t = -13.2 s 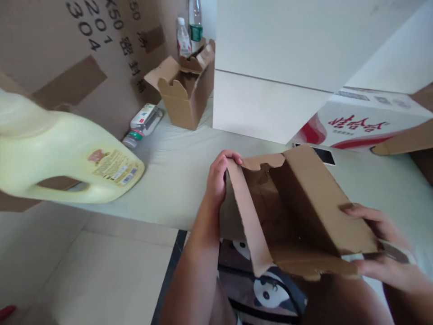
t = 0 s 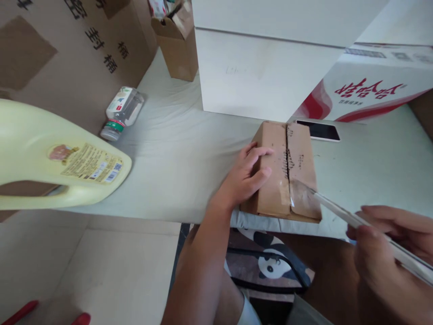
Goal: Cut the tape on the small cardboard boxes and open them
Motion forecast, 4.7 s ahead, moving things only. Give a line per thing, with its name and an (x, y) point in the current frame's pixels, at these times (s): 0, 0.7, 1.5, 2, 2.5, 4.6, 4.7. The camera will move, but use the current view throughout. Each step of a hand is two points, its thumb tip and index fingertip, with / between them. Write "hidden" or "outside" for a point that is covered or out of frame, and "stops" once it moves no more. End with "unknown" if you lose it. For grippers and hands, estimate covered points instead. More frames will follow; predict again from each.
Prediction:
small brown cardboard box with open flaps: (284, 172) (284, 170) (265, 147) (272, 145) (302, 160) hidden outside
white utility knife: (369, 231) (363, 207) (359, 192) (301, 177) hidden (312, 179) (312, 179)
left hand: (269, 170)/(272, 155) (268, 169)/(272, 155) (232, 154)/(235, 143) (246, 139)/(236, 145) (258, 151)/(246, 143) (228, 142)/(232, 143) (224, 141)/(228, 141)

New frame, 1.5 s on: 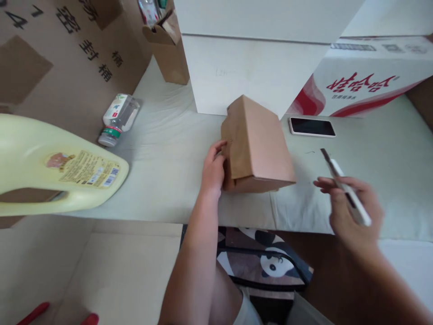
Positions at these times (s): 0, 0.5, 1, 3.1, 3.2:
small brown cardboard box with open flaps: (256, 147) (262, 145) (292, 158) hidden outside
white utility knife: (346, 188) (294, 175) hidden (304, 177) (304, 177)
left hand: (224, 155)/(227, 144) (235, 140)/(227, 146) (246, 151)/(237, 143) (218, 144)/(223, 144) (214, 143)/(219, 143)
right hand: (330, 191)/(333, 183) (296, 194)/(287, 178) (297, 201)/(300, 187) unknown

